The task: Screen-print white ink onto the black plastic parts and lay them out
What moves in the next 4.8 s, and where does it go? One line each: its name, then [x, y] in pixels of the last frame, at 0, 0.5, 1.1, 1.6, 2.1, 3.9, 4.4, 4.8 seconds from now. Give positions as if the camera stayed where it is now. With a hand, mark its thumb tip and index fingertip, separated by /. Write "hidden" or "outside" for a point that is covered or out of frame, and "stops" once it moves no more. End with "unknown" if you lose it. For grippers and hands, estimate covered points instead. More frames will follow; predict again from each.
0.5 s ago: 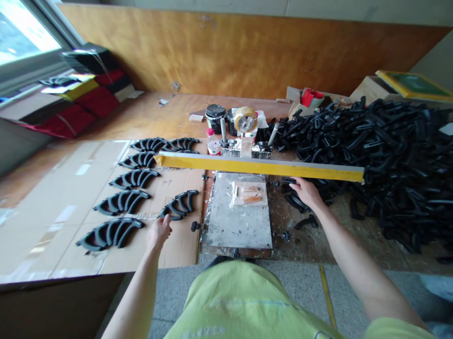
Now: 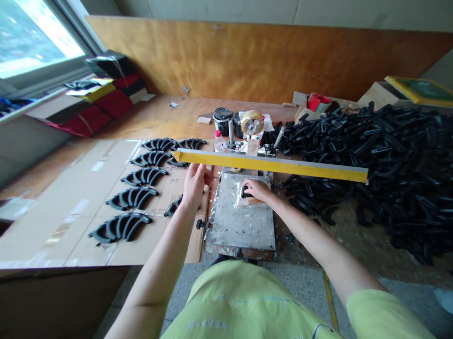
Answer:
screen-printing frame with green mesh: [262, 165] [252, 207] [248, 211] [249, 210] [266, 173] [255, 196] [248, 210] [249, 212]
small wooden squeegee: [253, 148] [253, 148] [246, 191] [248, 191] [249, 152] [249, 152] [248, 174] [247, 186]
curved black plastic part: [247, 192] hidden hidden hidden [169, 220] stops
left hand: [206, 162]/[210, 167] [208, 190]/[216, 188] [218, 206]/[217, 199] [219, 205]/[216, 198] [202, 160]/[213, 159] [202, 175]/[215, 178] [218, 205]/[216, 198] [218, 206]/[217, 199]

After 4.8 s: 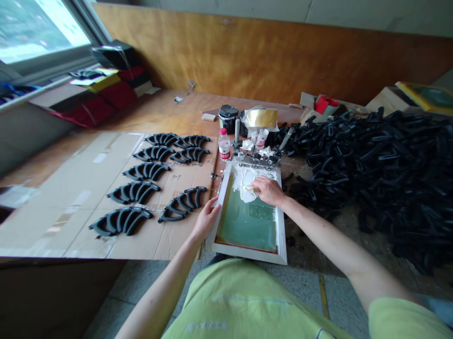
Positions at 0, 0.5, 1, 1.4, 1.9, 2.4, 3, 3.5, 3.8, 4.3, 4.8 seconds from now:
screen-printing frame with green mesh: [250, 212] [250, 212] [276, 168] [281, 162] stops
small wooden squeegee: [251, 187] [255, 163] [258, 148] stops
fan-shaped bunch of black plastic parts: [193, 198] [193, 198] [193, 198] [193, 198] [193, 198] [193, 198] [193, 198] [143, 191] [151, 191] [159, 191] [170, 167]
curved black plastic part: [176, 208] [176, 208] [176, 208] [176, 208] [176, 208] [174, 208] [224, 209] [228, 206] [228, 206] [228, 206] hidden
curved black plastic part: [170, 217] [170, 217] [170, 217] [170, 217] [170, 217] [170, 217] [172, 214] [174, 209] [173, 208] [172, 206] [170, 174]
curved black plastic part: hidden hidden [252, 193] [191, 215] [150, 235] [146, 232] [152, 219] [155, 214] [155, 213] [155, 209] [158, 173]
left hand: [221, 205]/[219, 199] [213, 192]/[218, 190] [212, 163]/[220, 162] [198, 215]/[209, 222] [160, 231]/[165, 243] [164, 233]/[163, 239] [168, 223]/[168, 222] [171, 219]/[173, 217] [171, 218]/[174, 216] [172, 215]/[175, 214] [172, 180]/[174, 180]
right hand: [256, 193]/[252, 194] [259, 164]/[256, 151] [264, 196]/[263, 193] [210, 222]/[208, 220] [185, 208]/[183, 206] [173, 213]/[170, 217] [222, 220]/[219, 219] [189, 203]/[193, 199] [189, 203]/[193, 198] [191, 203]/[193, 199] [192, 179]/[194, 176]

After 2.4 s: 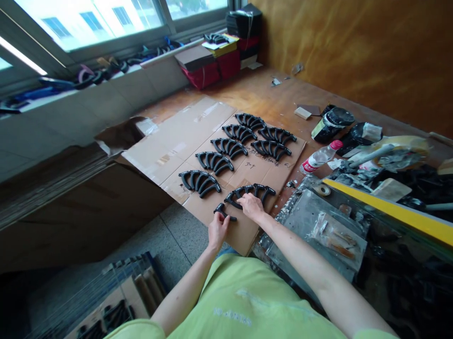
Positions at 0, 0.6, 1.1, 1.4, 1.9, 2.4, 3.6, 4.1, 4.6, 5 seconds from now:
fan-shaped bunch of black plastic parts: [259, 193] [259, 193] [257, 194] [256, 194] [255, 194] [263, 168] hidden [266, 167] stops
curved black plastic part: [241, 196] [294, 231] [298, 230] [298, 230] [298, 230] hidden [294, 247] [293, 244] stops
curved black plastic part: [233, 201] [237, 201] [241, 197] [241, 196] [241, 194] [251, 163] hidden hidden hidden [267, 174]
curved black plastic part: [224, 213] [229, 201] [232, 199] [233, 197] [233, 193] [246, 159] hidden hidden hidden [261, 174]
small white wipe: hidden hidden hidden hidden hidden hidden [406, 219] [394, 211] [380, 238] [363, 271]
left hand: [229, 216]/[226, 220] [234, 209]/[232, 206] [237, 206]/[237, 204] [237, 205]/[238, 203] [238, 203]/[240, 201] [250, 169]/[250, 169] [305, 254]/[302, 252] [291, 269]/[293, 268] [297, 255]/[291, 249] [293, 256]/[287, 247]
right hand: [241, 202]/[237, 203] [293, 246]/[286, 240] [259, 202]/[262, 199] [257, 200]/[261, 196] [259, 201]/[260, 197] [266, 177]/[268, 173] [416, 240]/[409, 235] [395, 214]/[392, 213] outside [364, 277]/[356, 261]

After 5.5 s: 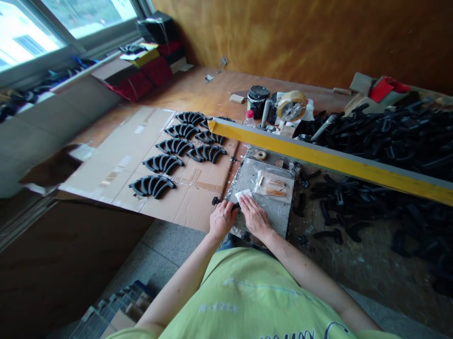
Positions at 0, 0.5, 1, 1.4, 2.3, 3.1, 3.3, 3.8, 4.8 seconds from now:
curved black plastic part: [235, 206] [236, 206] [239, 205] [235, 204] [237, 204] [226, 210] hidden hidden hidden
small white wipe: [243, 196] [246, 197] [260, 215] [245, 211] [249, 210] [320, 151] stops
left hand: [236, 209]/[234, 209] [236, 209]/[234, 209] [236, 209]/[234, 208] [235, 210]/[234, 208] [236, 210]/[234, 208] [233, 209]/[232, 209] [231, 211]/[231, 210] [300, 205]/[296, 205] [252, 202]/[248, 201]
right hand: [245, 210]/[238, 198] [250, 212]/[241, 201] [262, 203]/[261, 203] [240, 204]/[246, 202] [244, 205]/[250, 204] [323, 155]/[321, 154] [306, 175]/[307, 171] [359, 188]/[356, 185] [335, 177]/[330, 174]

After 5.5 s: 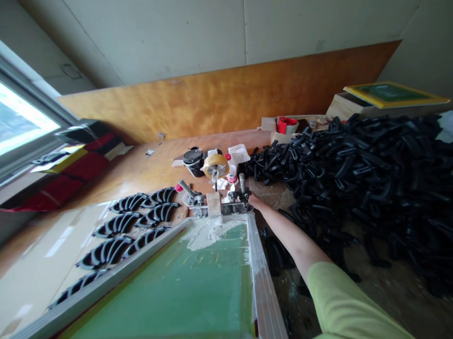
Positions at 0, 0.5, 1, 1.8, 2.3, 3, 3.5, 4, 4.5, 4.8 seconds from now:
screen-printing frame with green mesh: [184, 287] [184, 287] [184, 287] [208, 315] [209, 306] [209, 306] [206, 307] [201, 318] [154, 323] [180, 286]
small wooden squeegee: [214, 205] [214, 205] [214, 205] [214, 205] [224, 238] [211, 252] [201, 293] [195, 289] [184, 240] [184, 240]
curved black plastic part: hidden [288, 200] [225, 257] hidden hidden hidden hidden hidden [223, 262] [208, 267]
right hand: [237, 195]/[237, 196] [291, 213]/[285, 205] [229, 256]/[240, 246] [253, 240]/[248, 229] [224, 240]/[225, 237] [218, 248]/[221, 245] [223, 278]/[215, 280] [214, 273]/[210, 272] [248, 243]/[246, 244] [215, 284]/[214, 280]

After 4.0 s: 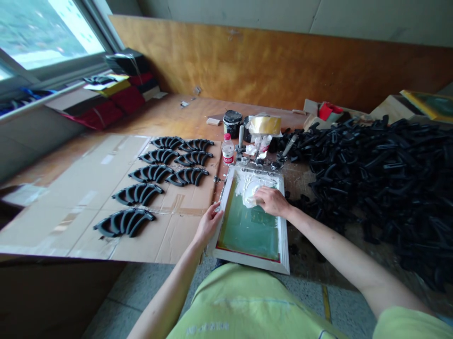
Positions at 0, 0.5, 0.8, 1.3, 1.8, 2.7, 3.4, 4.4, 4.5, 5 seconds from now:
screen-printing frame with green mesh: [252, 218] [274, 180] [270, 179] [270, 179] [270, 179] [262, 217] [251, 217] [276, 178] [274, 181] [266, 178]
small wooden squeegee: [258, 196] [263, 159] [263, 159] [263, 159] [263, 159] [263, 159] [255, 200] [259, 157] stops
curved black plastic part: hidden [257, 200] [248, 197] hidden hidden [198, 210] stops
curved black plastic part: hidden hidden hidden [292, 206] [263, 205] hidden hidden [258, 200] [259, 200] [189, 210]
left hand: [224, 210]/[222, 204] [211, 164]/[221, 162] [243, 202]/[247, 207] unknown
right hand: [255, 201]/[251, 200] [282, 190]/[279, 191] [253, 208]/[252, 206] [290, 210]/[294, 205] [265, 201]/[264, 202] unknown

